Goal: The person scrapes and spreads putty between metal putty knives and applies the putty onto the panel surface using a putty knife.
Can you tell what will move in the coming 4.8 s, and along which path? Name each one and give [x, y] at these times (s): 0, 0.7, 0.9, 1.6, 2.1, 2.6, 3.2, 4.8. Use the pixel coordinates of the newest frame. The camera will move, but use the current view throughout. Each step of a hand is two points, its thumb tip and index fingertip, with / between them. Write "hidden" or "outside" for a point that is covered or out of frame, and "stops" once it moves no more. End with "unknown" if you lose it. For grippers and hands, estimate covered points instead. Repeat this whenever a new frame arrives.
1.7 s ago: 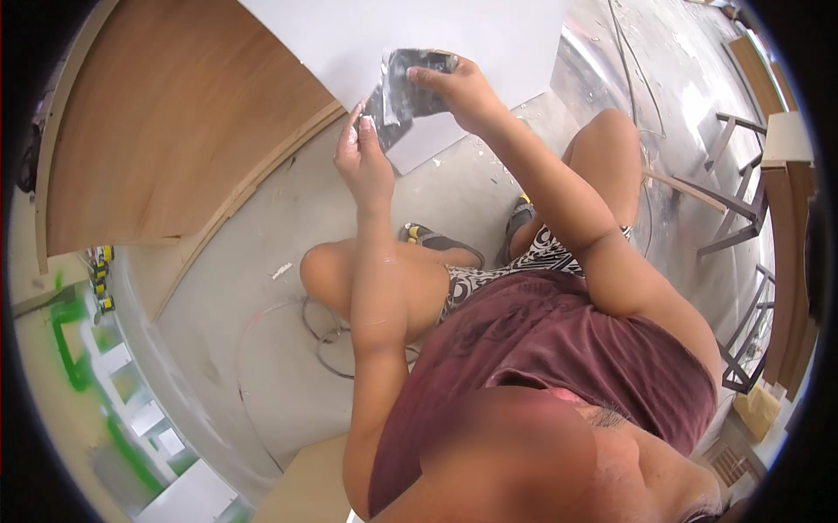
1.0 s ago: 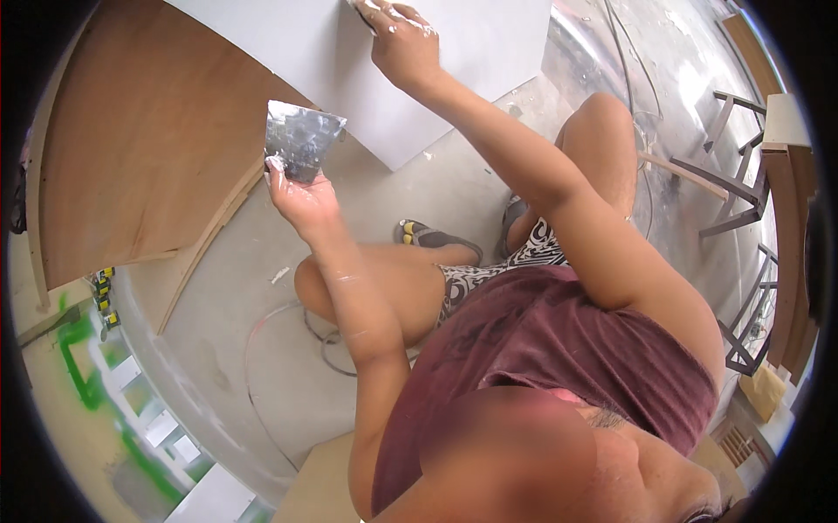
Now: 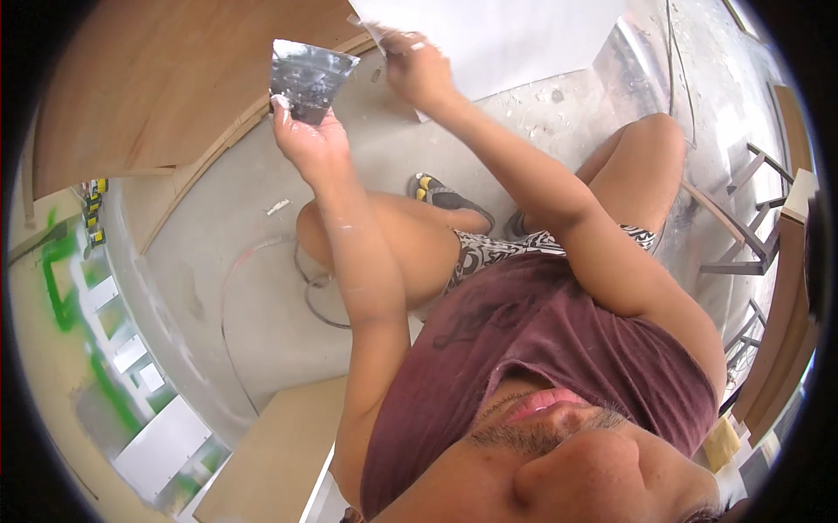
metal putty knife: [310, 80] [409, 54] [381, 71] [294, 86] [296, 89] [291, 92] [343, 75] [445, 141]
metal putty knife: [376, 35] [461, 48] [530, 10] [380, 39] hidden hidden [391, 73] [511, 123]
left hand: [276, 94]/[284, 79] [386, 65]/[387, 53] [357, 72]/[360, 62] [262, 104]/[266, 87] [261, 105]/[269, 86] [258, 110]/[264, 92] [318, 85]/[317, 75] [416, 144]/[410, 134]
right hand: [389, 54]/[370, 26] [460, 32]/[453, 28] [530, 4]/outside [403, 48]/[396, 26] outside outside [385, 67]/[371, 52] [521, 136]/[513, 136]

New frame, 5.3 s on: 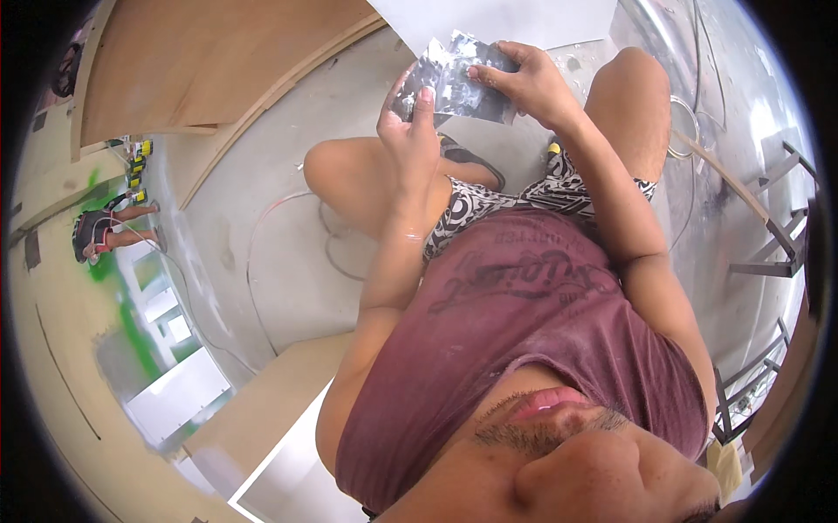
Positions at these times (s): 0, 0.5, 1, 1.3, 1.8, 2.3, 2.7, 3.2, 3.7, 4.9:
metal putty knife: [419, 84] [418, 102] [410, 90] [409, 89] [402, 86] [383, 85] [430, 79] [418, 76] [417, 77] [439, 118]
metal putty knife: [477, 80] [467, 86] [450, 57] [451, 70] [449, 65] [489, 55] [476, 60] stops
left hand: [426, 88]/[418, 68] [417, 104]/[408, 87] [398, 93]/[391, 86] [400, 90]/[395, 82] [387, 88]/[382, 80] [363, 85]/[367, 72] [411, 79]/[418, 66] [401, 79]/[401, 72] [399, 76]/[401, 71] [412, 107]/[418, 90]
right hand: [472, 72]/[479, 68] [460, 78]/[466, 66] [463, 70]/[456, 43] [461, 88]/[449, 63] [453, 84]/[444, 65] [488, 47]/[491, 50] [489, 56]/[460, 57] [470, 70]/[462, 64] [473, 79]/[473, 63] [481, 57]/[486, 55]

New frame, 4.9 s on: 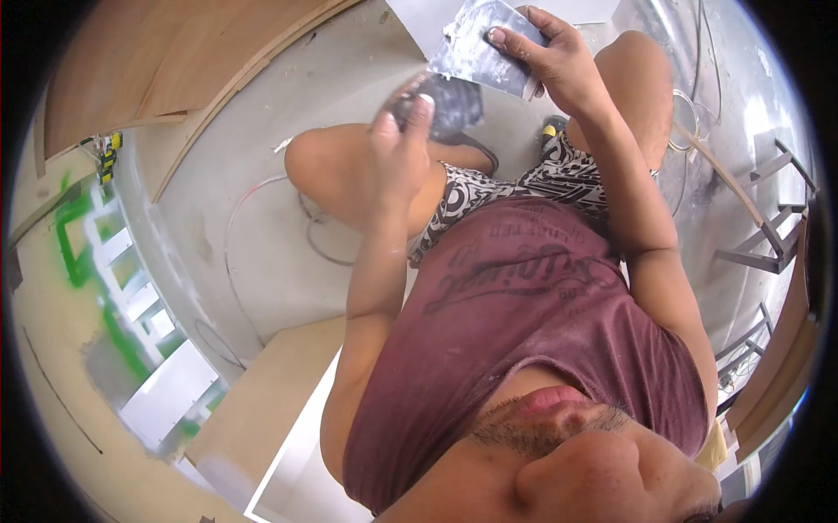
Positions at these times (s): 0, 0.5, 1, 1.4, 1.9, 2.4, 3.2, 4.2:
metal putty knife: [444, 105] [443, 135] [410, 71] [430, 61] [452, 41] [335, 77] [328, 47] [370, 61]
metal putty knife: [487, 46] [461, 93] [519, 29] [487, 95] [511, 58] [609, 96] [667, 132] hidden
left hand: [413, 92]/[418, 72] [466, 114]/[486, 125] [383, 85]/[401, 80] [392, 70]/[400, 67] [430, 68]/[437, 68] [310, 97]/[318, 90] [307, 68]/[321, 63] [332, 79]/[341, 75]
right hand: [495, 38]/[497, 35] [469, 85]/[472, 66] [525, 29]/[529, 12] [501, 80]/[492, 56] [530, 51]/[532, 58] [745, 110]/[745, 104] [672, 143]/[670, 137] [650, 136]/[649, 130]

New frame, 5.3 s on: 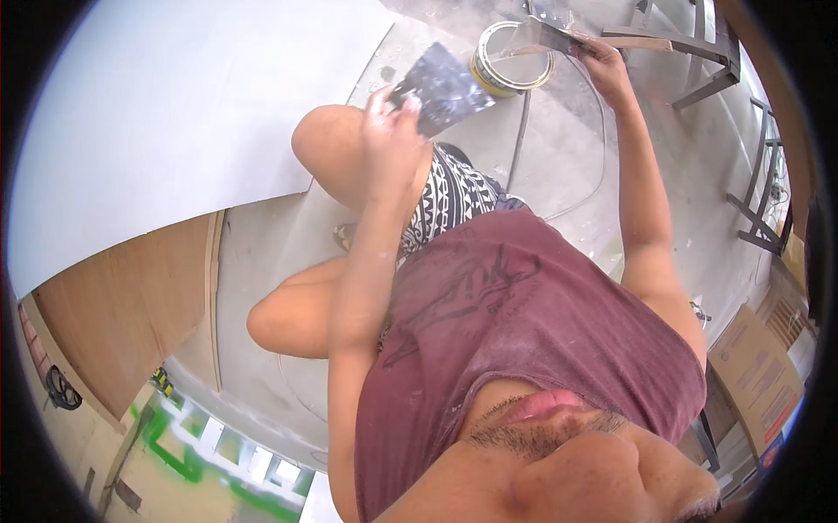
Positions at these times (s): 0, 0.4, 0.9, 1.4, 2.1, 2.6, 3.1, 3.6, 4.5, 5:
metal putty knife: [443, 89] [524, 40] [521, 38] [502, 33] [494, 28] [487, 23] [484, 24] outside [198, 238] [238, 225]
metal putty knife: [555, 37] [568, 32] [559, 29] [587, 25] [568, 13] [565, 1] [540, 3] outside [202, 209] [205, 186]
left hand: [410, 101]/[398, 88] [496, 42]/[499, 37] [496, 36]/[485, 20] [484, 40]/[472, 26] [474, 36]/[462, 18] [466, 34]/[454, 19] [460, 35]/[447, 18] [425, 14]/outside [193, 253]/[190, 241] [219, 241]/[220, 223]
right hand: [574, 52]/[568, 39] [592, 59]/[588, 36] [582, 56]/[563, 34] [593, 47]/[599, 27] [573, 37]/[574, 9] [578, 28]/[581, 0] [557, 29]/outside [561, 8]/outside [187, 206]/[179, 191] [195, 176]/[191, 165]

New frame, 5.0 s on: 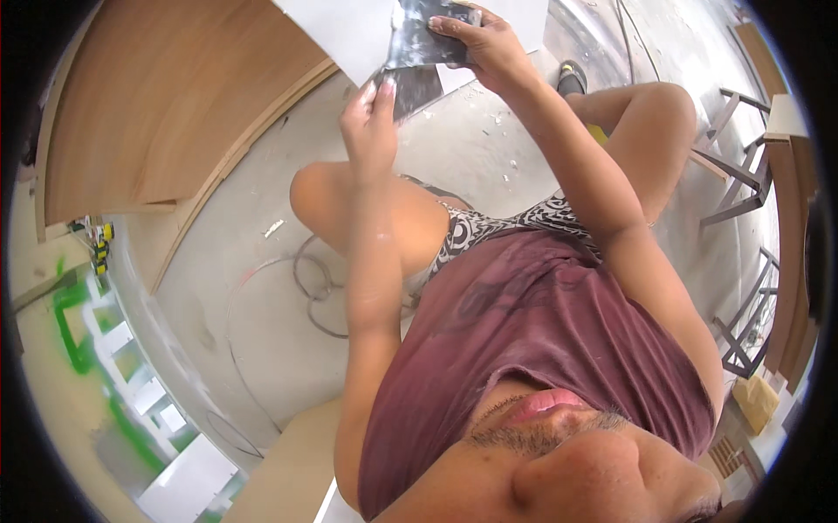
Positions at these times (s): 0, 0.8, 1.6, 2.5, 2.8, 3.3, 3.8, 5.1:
metal putty knife: [412, 86] [261, 97] [254, 112] [253, 108] [254, 110] stops
metal putty knife: [429, 33] hidden [358, 58] [350, 37] [347, 29] [495, 23] hidden hidden
left hand: [385, 84]/[391, 73] [245, 113]/[243, 103] [237, 128]/[236, 118] [238, 124]/[239, 112] [236, 126]/[238, 116] [233, 130]/[236, 119] stops
right hand: [439, 17]/[434, 10] [486, 4]/outside [379, 72]/[369, 51] outside [350, 53]/[347, 24] [494, 18]/[498, 7] [478, 7]/outside [489, 17]/[494, 8]

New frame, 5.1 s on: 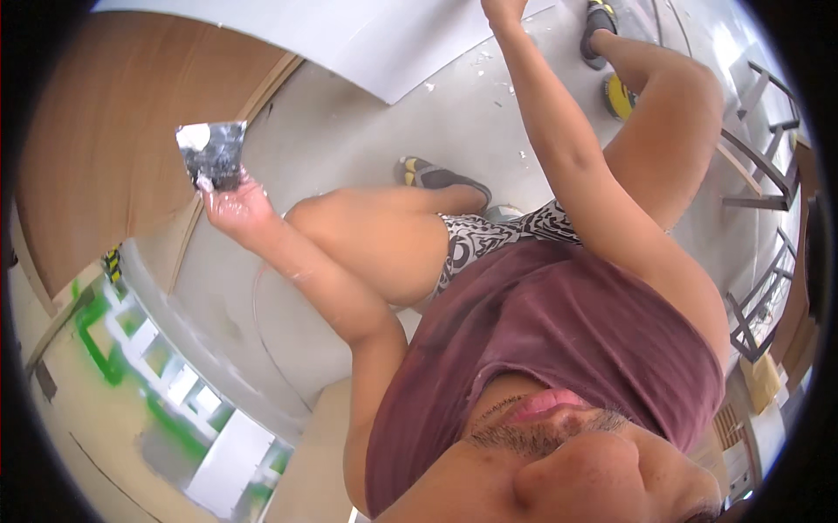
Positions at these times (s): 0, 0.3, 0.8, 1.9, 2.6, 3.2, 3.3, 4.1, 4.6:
metal putty knife: [212, 154] [215, 155] [215, 157] [217, 160] [291, 91] [281, 92] [283, 97] [274, 109] [266, 123]
metal putty knife: hidden [365, 42] [473, 20] [326, 95] [333, 64] [340, 60] [341, 62] [506, 16] [459, 25]
left hand: [201, 182]/[201, 168] [200, 181]/[201, 164] [201, 183]/[202, 165] [205, 184]/[206, 171] [268, 113]/[259, 97] [265, 112]/[256, 91] [269, 110]/[262, 90] [243, 131]/[241, 120] [237, 147]/[237, 139]
right hand: outside [369, 50]/[363, 22] [464, 18]/[469, 3] [340, 103]/[324, 79] [315, 61]/[304, 49] [332, 48]/[324, 39] [332, 55]/[326, 46] [506, 14]/[510, 6] [457, 24]/outside

